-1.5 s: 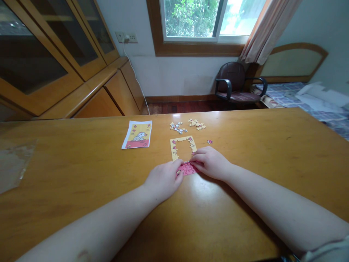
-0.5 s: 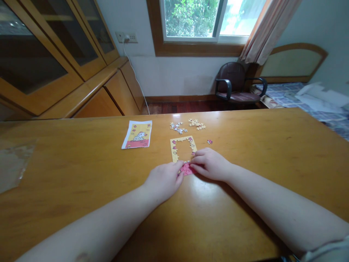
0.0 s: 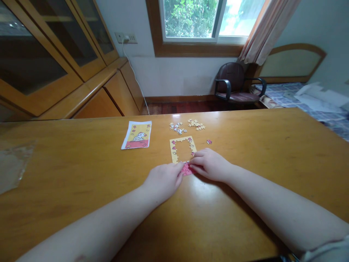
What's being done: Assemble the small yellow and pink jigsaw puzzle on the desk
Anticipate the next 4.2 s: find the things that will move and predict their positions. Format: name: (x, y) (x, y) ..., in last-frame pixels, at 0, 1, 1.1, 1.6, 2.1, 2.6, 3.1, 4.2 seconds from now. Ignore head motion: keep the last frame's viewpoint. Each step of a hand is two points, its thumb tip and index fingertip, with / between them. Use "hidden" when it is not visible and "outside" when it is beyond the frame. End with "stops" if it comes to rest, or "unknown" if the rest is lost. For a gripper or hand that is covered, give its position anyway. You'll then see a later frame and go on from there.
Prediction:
pink and white puzzle piece: (209, 142) (205, 146) (205, 147) (195, 153) (186, 166) (186, 164) (191, 163) (192, 162)
right hand: (191, 166)/(190, 167) (206, 147)/(208, 147) (205, 149)/(207, 147) (197, 153)/(195, 155) (188, 168)/(188, 167) (194, 169)/(190, 168) (198, 165)/(194, 167) (198, 162)/(193, 163)

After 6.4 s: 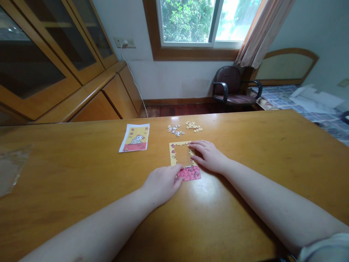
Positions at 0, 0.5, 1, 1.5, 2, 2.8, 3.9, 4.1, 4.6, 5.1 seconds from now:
right hand: (192, 157)/(188, 147) (194, 150)/(192, 142) (191, 136)/(186, 130) (184, 133)/(181, 130) (182, 134)/(179, 134) (186, 131)/(181, 129) (174, 142)/(170, 139) (173, 143)/(169, 140) (176, 140)/(176, 140) (177, 140)/(177, 139)

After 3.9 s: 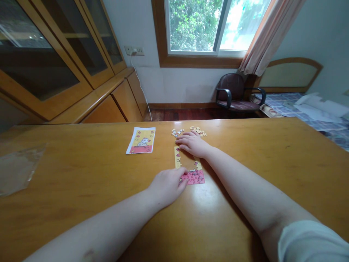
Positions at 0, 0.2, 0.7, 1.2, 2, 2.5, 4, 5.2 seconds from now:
white puzzle piece: hidden hidden (181, 144) (181, 144) (182, 144) (184, 140) (186, 166) (187, 168)
left hand: (186, 178)/(186, 177) (186, 179)/(186, 177) (186, 179)/(186, 177) (186, 179)/(187, 177) (185, 179)/(186, 177) (185, 179)/(186, 177) (183, 166)/(184, 171) (184, 178)/(186, 172)
right hand: (179, 146)/(175, 143) (178, 147)/(174, 144) (180, 144)/(180, 144) (181, 144)/(182, 143) (181, 145)/(183, 143) (183, 141)/(179, 137) (191, 171)/(188, 172) (193, 172)/(189, 172)

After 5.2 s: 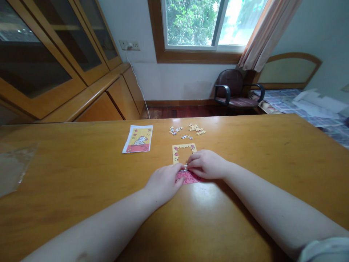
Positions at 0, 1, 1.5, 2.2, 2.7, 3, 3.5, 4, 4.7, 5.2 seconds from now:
partly assembled yellow and pink jigsaw puzzle: (186, 162) (186, 162) (186, 162) (186, 162) (186, 162) (186, 162) (191, 170) (189, 166) (180, 160) (179, 161)
bunch of white puzzle pieces: (178, 132) (178, 132) (178, 132) (178, 132) (187, 140) (193, 144) (202, 152) (201, 154) (199, 157) (203, 156)
left hand: (183, 177)/(184, 170) (182, 178)/(185, 170) (183, 175)/(184, 169) (183, 175)/(185, 170) (182, 176)/(181, 179) (183, 178)/(179, 182) (185, 178)/(182, 180) (190, 184)/(190, 165) (185, 177)/(183, 159) (182, 173)/(178, 156)
right hand: (192, 170)/(187, 171) (192, 170)/(187, 171) (188, 158)/(187, 142) (180, 144)/(181, 130) (170, 141)/(168, 131) (183, 144)/(179, 136) (202, 152)/(198, 142) (204, 154)/(200, 142) (199, 169)/(194, 153) (213, 162)/(209, 163)

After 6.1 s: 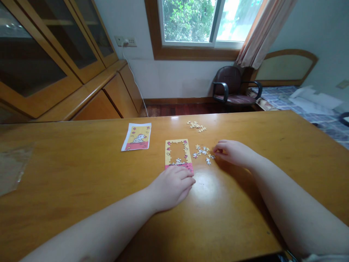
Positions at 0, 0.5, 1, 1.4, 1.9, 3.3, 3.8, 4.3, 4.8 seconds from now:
white puzzle piece: (212, 156) (211, 154) (210, 160) (212, 163) (194, 170) (186, 162) (186, 163) (186, 163) hidden
left hand: (191, 185)/(194, 184) (190, 184)/(192, 182) (188, 181)/(191, 181) (191, 188)/(193, 189) (187, 175)/(191, 167) (174, 165)/(176, 161) (173, 164)/(175, 164) (171, 165)/(175, 165) (172, 167)/(176, 166)
right hand: (215, 153)/(214, 155) (214, 155)/(212, 156) (214, 162)/(214, 161) (216, 166)/(215, 164) (195, 173)/(197, 170) (194, 174)/(188, 169) (194, 178)/(187, 169) (194, 176)/(187, 169) (201, 155)/(197, 152)

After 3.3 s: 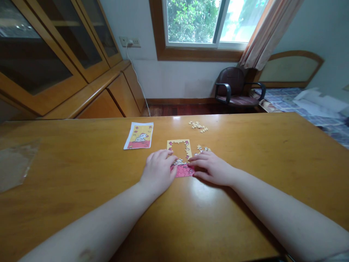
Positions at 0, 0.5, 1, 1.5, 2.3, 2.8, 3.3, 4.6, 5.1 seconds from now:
white puzzle piece: (210, 163) (210, 163) (210, 163) (210, 163) (210, 163) (207, 168) stops
left hand: (175, 164)/(177, 161) (174, 164)/(177, 163) (172, 165)/(176, 165) (173, 167)/(177, 165) (175, 168)/(181, 165) (175, 167)/(181, 165) (175, 168)/(181, 164) (177, 168)/(181, 165) (180, 169)/(183, 167)
right hand: (194, 174)/(189, 169) (195, 178)/(188, 169) (195, 176)/(188, 168) (202, 155)/(199, 153) (207, 154)/(204, 154) (210, 170)/(209, 169) (209, 173)/(207, 171) (212, 151)/(211, 152) (207, 158)/(206, 159)

